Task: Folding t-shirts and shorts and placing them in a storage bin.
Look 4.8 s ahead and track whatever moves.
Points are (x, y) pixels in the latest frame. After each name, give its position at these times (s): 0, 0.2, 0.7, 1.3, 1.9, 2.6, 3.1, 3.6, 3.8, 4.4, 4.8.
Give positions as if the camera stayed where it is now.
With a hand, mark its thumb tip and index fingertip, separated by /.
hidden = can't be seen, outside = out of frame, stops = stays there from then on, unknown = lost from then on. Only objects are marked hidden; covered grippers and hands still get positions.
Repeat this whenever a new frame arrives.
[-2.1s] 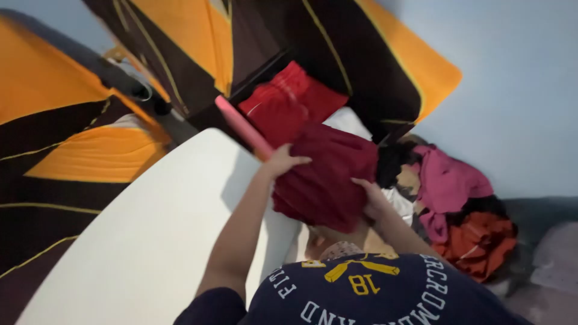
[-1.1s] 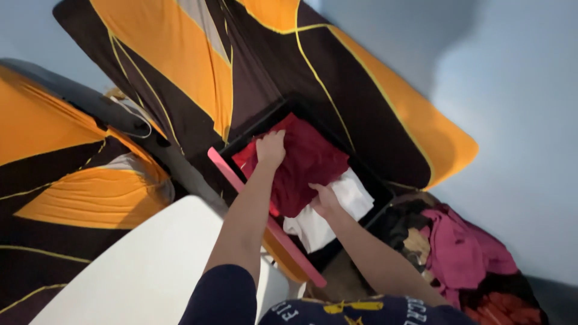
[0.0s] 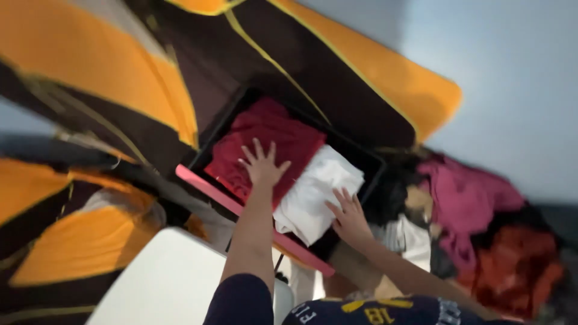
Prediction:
black shorts with white waistband: (408, 242) (408, 242) (422, 219) (435, 209) (329, 234) outside outside outside outside outside outside
left hand: (291, 161)/(273, 139) (294, 148)/(278, 132) (396, 247)/(398, 240) (384, 206)/(387, 216) (318, 209)/(312, 195) (188, 257)/(191, 250) (299, 240)/(312, 222) outside outside/(100, 320) (177, 316)/(205, 295) outside
right hand: (335, 220)/(327, 201) (379, 237)/(376, 220) (414, 239)/(420, 238) (387, 236)/(384, 234) (318, 203)/(316, 191) (228, 259)/(220, 253) (233, 253)/(222, 250) (225, 250)/(205, 260) (215, 228)/(197, 253) (199, 254)/(156, 297) (252, 160)/(198, 191)

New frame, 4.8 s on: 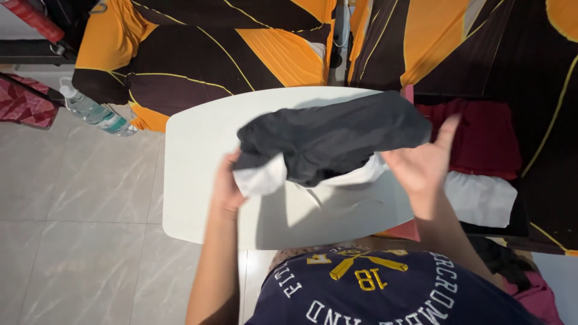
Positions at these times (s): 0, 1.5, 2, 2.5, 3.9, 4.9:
black shorts with white waistband: (325, 140) (348, 135) (362, 164) (301, 122) (305, 162) (333, 163)
left hand: (237, 152)/(255, 145) (306, 153)/(317, 151) (323, 168)/(344, 160) (149, 139)/(177, 106) (224, 124)/(246, 112) (298, 175)/(298, 177)
right hand: (455, 119)/(401, 101) (334, 176)/(340, 169) (360, 169)/(358, 159) (377, 133)/(374, 100) (366, 120)/(361, 108) (359, 176)/(374, 165)

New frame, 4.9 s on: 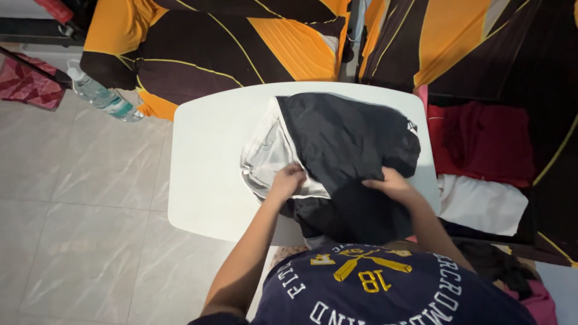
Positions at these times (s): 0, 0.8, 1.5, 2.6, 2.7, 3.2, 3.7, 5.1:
black shorts with white waistband: (339, 162) (345, 175) (290, 194) (352, 177) (337, 174) (348, 230) (316, 188) (310, 187)
left hand: (303, 173)/(303, 175) (280, 210)/(279, 206) (215, 157)/(200, 160) (223, 160)/(223, 151) (207, 161)/(204, 153) (126, 278)/(128, 259) (217, 139)/(217, 133) (282, 131)/(289, 133)
right hand: (365, 176)/(380, 166) (327, 155)/(321, 155) (343, 172)/(330, 148) (490, 163)/(482, 148) (466, 141)/(468, 123) (510, 124)/(505, 123) (402, 148)/(396, 144) (334, 159)/(330, 150)

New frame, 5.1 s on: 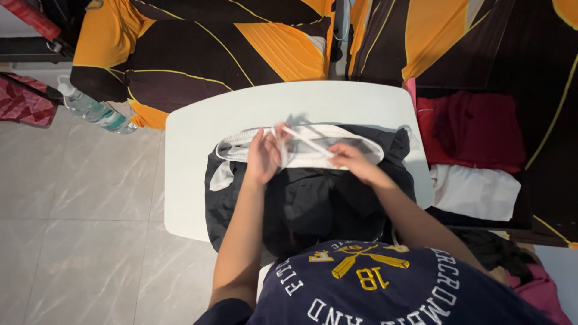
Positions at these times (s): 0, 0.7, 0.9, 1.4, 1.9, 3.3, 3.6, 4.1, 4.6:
black shorts with white waistband: (309, 190) (316, 197) (314, 196) (318, 200) (314, 199) (313, 196) stops
left hand: (278, 136)/(285, 137) (318, 172)/(318, 168) (317, 166)/(315, 164) (340, 176)/(330, 158) (313, 153)/(320, 162) (320, 159)/(317, 151) (314, 161)/(311, 156) (301, 173)/(296, 168) (292, 175)/(292, 175)
right hand: (332, 161)/(327, 152) (353, 140)/(347, 135) (367, 140)/(360, 137) (321, 158)/(312, 148) (324, 164)/(324, 153) (327, 151)/(323, 150) (328, 153)/(328, 154) (334, 157)/(333, 157) (338, 156)/(337, 154)

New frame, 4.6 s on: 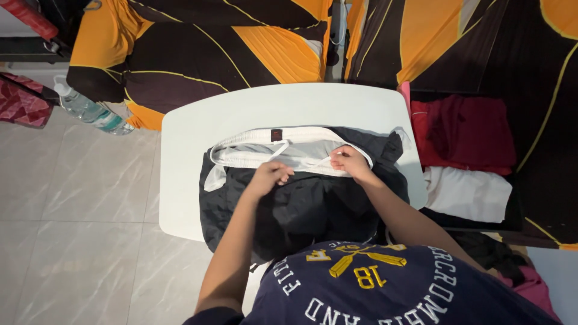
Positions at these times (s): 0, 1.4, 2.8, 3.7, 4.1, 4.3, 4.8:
black shorts with white waistband: (307, 194) (308, 195) (304, 191) (302, 166) (319, 168) (323, 175) (334, 164)
left hand: (288, 173)/(289, 174) (315, 160)/(318, 161) (287, 182)/(279, 153) (188, 120)/(193, 118) (243, 141)/(232, 149) (257, 158)/(243, 156) (272, 174)/(268, 166)
right hand: (334, 156)/(333, 154) (323, 166)/(323, 164) (331, 146)/(332, 142) (395, 95)/(402, 95) (335, 128)/(336, 123) (306, 154)/(305, 149) (258, 126)/(255, 117)

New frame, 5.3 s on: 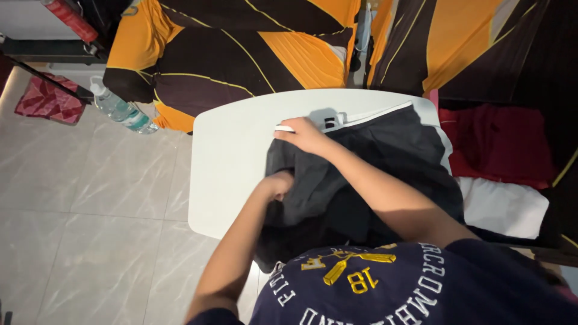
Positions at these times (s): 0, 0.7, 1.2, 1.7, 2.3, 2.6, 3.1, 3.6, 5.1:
black shorts with white waistband: (352, 185) (344, 181) (337, 184) (331, 192) (350, 184) (351, 185) (354, 184) (350, 181) (429, 171)
left hand: (298, 183)/(296, 180) (285, 181)/(288, 180) (248, 156)/(247, 168) (405, 125)/(381, 117) (449, 122)/(440, 124) (462, 135)/(443, 137) (461, 126)/(445, 128) (448, 120)/(438, 122) (419, 207)/(427, 183)
right hand: (275, 133)/(281, 133) (270, 107)/(273, 100) (431, 142)/(438, 132) (424, 150)/(441, 133) (394, 158)/(389, 157) (427, 142)/(430, 143) (428, 135)/(427, 133) (409, 138)/(409, 135) (459, 96)/(470, 75)

